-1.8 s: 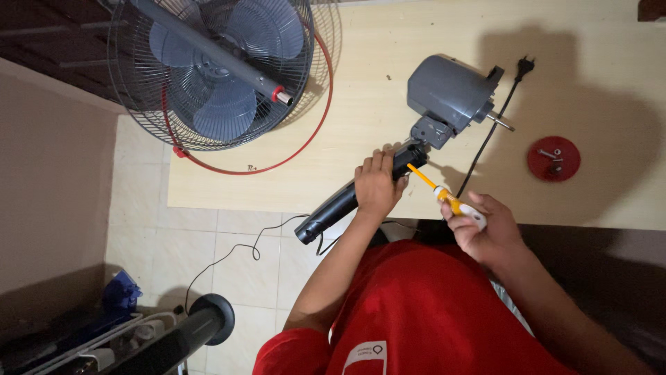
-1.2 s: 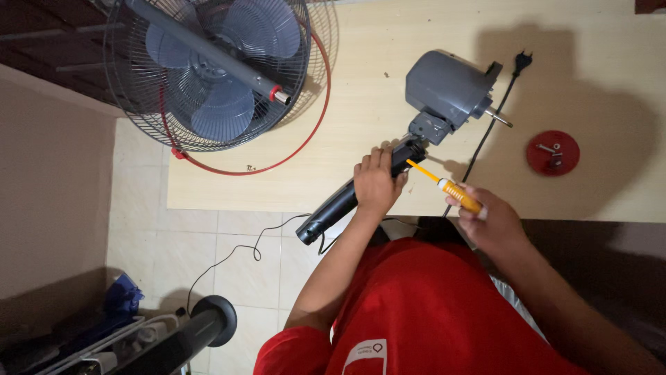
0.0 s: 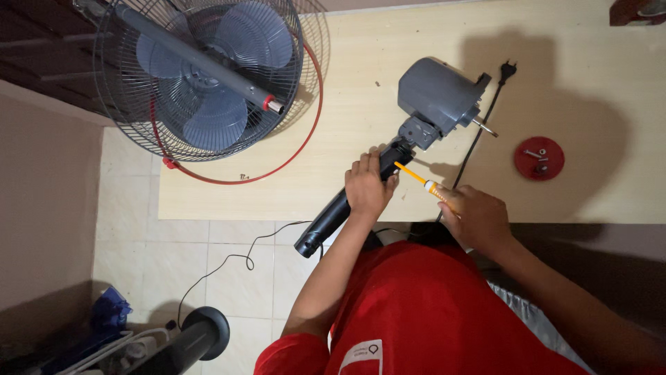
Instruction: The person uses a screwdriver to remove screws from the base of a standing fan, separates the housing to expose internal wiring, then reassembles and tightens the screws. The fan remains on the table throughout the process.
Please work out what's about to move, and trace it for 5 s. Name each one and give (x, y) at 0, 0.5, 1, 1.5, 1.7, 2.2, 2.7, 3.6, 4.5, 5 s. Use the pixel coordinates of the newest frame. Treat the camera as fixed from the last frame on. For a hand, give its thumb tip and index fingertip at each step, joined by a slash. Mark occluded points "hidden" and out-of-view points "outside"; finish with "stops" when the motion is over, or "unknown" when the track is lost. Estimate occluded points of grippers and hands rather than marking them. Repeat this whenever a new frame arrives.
yellow and white screwdriver: (432, 189) (434, 189) (432, 186) (429, 189) (432, 189) (432, 189) (433, 187) (430, 185) (425, 169) (427, 159)
black fan column housing: (352, 199) (353, 200) (352, 198) (351, 198) (353, 197) (353, 196) (353, 197) (351, 195) (352, 193) (352, 183)
left hand: (394, 179)/(377, 147) (394, 178)/(375, 148) (393, 178)/(374, 149) (392, 179)/(375, 147) (391, 178)/(376, 147) (394, 177)/(375, 148) (392, 178)/(376, 148) (391, 176)/(376, 146) (393, 171)/(375, 140) (392, 163)/(373, 134)
right hand: (446, 202)/(450, 191) (449, 197)/(446, 198) (461, 182)/(446, 193) (439, 213)/(438, 192) (455, 191)/(451, 190) (440, 210)/(455, 190) (443, 208)/(448, 196) (440, 194)/(458, 176) (440, 185)/(449, 166) (443, 176)/(447, 154)

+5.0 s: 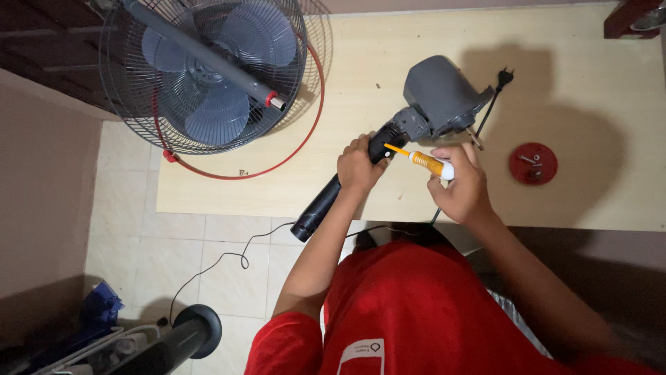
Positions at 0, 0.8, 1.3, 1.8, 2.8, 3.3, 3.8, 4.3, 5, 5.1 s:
yellow and white screwdriver: (418, 158) (415, 143) (423, 141) (429, 138) (411, 157) (384, 181) (363, 201) (304, 235) (272, 249) (272, 247)
grey fan motor head: (442, 95) (443, 98) (444, 97) (441, 102) (441, 102) (441, 102) (441, 102) (441, 102) (431, 109) (429, 107)
left hand: (386, 163)/(368, 134) (388, 159)/(371, 130) (389, 157)/(372, 127) (388, 148)/(375, 127) (253, 171)/(252, 168) (227, 176)/(227, 171) (222, 192)/(218, 188) (296, 243)/(276, 226) (285, 237)/(273, 220) (283, 235)/(273, 219)
right hand: (433, 175)/(438, 154) (425, 153)/(433, 131) (433, 151)/(437, 134) (441, 148)/(445, 133) (430, 161)/(434, 148) (402, 185)/(404, 172) (380, 204)/(382, 192) (319, 238)/(317, 225) (276, 262)/(280, 249) (271, 258)/(281, 246)

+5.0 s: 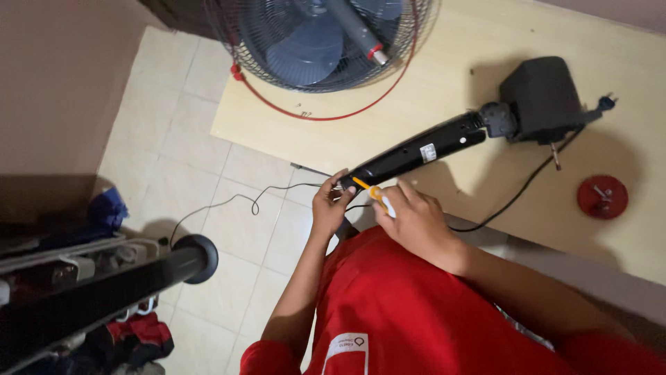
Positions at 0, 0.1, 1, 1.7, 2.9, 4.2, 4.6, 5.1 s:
yellow and white screwdriver: (375, 193) (374, 191) (358, 183) (346, 186) (345, 167) (352, 156) stops
grey fan motor head: (541, 99) (542, 97) (548, 102) (547, 107) stops
black fan column housing: (414, 153) (414, 152) (417, 149) (418, 143) (422, 134) (425, 136) stops
left hand: (356, 189)/(346, 170) (354, 187)/(346, 169) (353, 179)/(345, 165) (352, 174)/(347, 161) (352, 168)/(345, 156) stops
right hand: (376, 207)/(384, 194) (370, 201)/(383, 192) (360, 198)/(361, 179) (352, 195)/(337, 163) (356, 172)/(337, 157) (353, 169)/(351, 136) (352, 160)/(358, 137) (370, 163)/(359, 152)

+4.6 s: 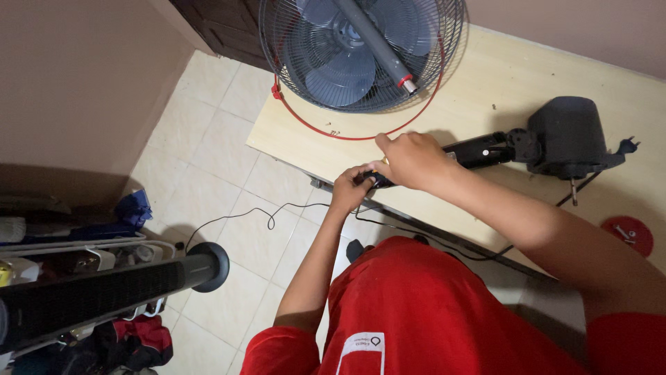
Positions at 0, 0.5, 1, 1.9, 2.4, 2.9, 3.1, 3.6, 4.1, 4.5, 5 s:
yellow and white screwdriver: (382, 165) (385, 166) (391, 161) (402, 179) (395, 184) (394, 184) (394, 183) (398, 178) (447, 176) (505, 209) (485, 204)
grey fan motor head: (566, 136) (566, 136) (566, 136) (566, 136) (566, 136) (566, 136) (566, 136) (566, 136) (566, 136) (566, 136) (586, 129)
black fan column housing: (447, 156) (450, 154) (441, 161) (439, 159) (435, 161) (436, 162) (435, 162) (437, 157) (437, 165) (437, 165) (446, 162)
left hand: (371, 180)/(370, 168) (373, 181)/(373, 168) (372, 178)/(373, 169) (376, 191)/(375, 173) (376, 190)/(375, 173) (376, 191)/(375, 172) (376, 190)/(375, 172) (375, 182)/(373, 168) (329, 135)/(329, 126) (327, 134)/(325, 126) (441, 185)/(441, 145)
right hand: (380, 168)/(388, 148) (397, 171)/(388, 160) (407, 163)/(398, 155) (412, 188)/(413, 177) (407, 198)/(401, 188) (409, 199)/(399, 192) (408, 197)/(398, 191) (414, 194)/(404, 183) (461, 193)/(461, 176) (519, 225)/(531, 214) (502, 216)/(508, 202)

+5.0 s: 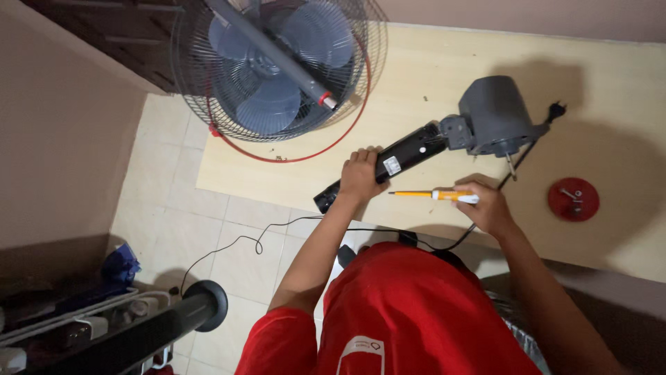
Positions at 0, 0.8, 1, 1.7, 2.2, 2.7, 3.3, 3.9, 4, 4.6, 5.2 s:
yellow and white screwdriver: (437, 195) (432, 182) stops
black fan column housing: (382, 167) (387, 159) (387, 157) (385, 150) (390, 148) (389, 156) (394, 159) (388, 160) (390, 160) (383, 162) (380, 168)
grey fan switch panel housing: hidden hidden hidden hidden hidden hidden hidden (388, 157) (388, 157) (382, 157) (375, 161)
left hand: (388, 186)/(379, 147) (380, 168)/(378, 142) (376, 165)/(378, 141) (384, 168)/(377, 140) (392, 169)/(377, 142) (388, 184)/(373, 154) (393, 179)/(377, 161) (377, 175)/(380, 152) (376, 175)/(378, 153) (378, 177)/(378, 154) (399, 183)/(387, 153)
right hand: (454, 204)/(458, 189) (457, 149)/(455, 166) (464, 142)/(458, 153) (464, 145)/(453, 150) (472, 142)/(463, 149) (471, 142)/(462, 148) (468, 140)/(461, 152) (444, 158)/(457, 141) (443, 164)/(451, 140) (437, 166)/(440, 150) (428, 175)/(437, 157)

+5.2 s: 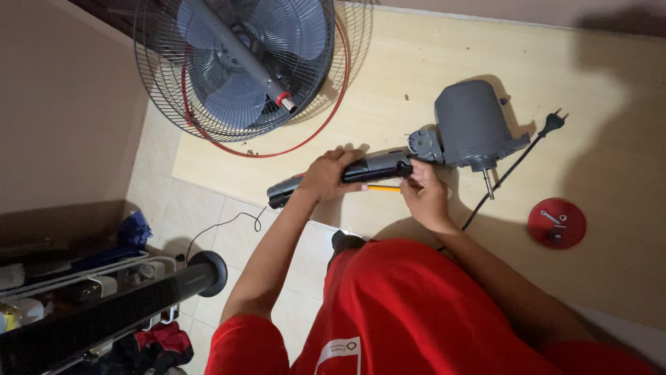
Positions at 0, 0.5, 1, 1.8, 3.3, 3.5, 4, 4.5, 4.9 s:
black fan column housing: (341, 178) (345, 180) (349, 178) (351, 184) (352, 186) (352, 185) (350, 190) stops
grey fan switch panel housing: (343, 167) (348, 164) (350, 162) (354, 165) (345, 157) stops
left hand: (366, 192)/(358, 156) (363, 169)/(357, 161) (366, 174)/(358, 160) (369, 183)/(370, 153) (362, 173)/(374, 144) (364, 170)/(373, 144) (370, 156)/(371, 141) (367, 155)/(371, 145) (363, 168)/(373, 142)
right hand: (402, 181)/(414, 161) (401, 177)/(411, 169) (390, 170)/(395, 166) (395, 179)/(392, 165) (384, 178)/(384, 165) (383, 177)/(384, 162) (385, 170)/(379, 159) stops

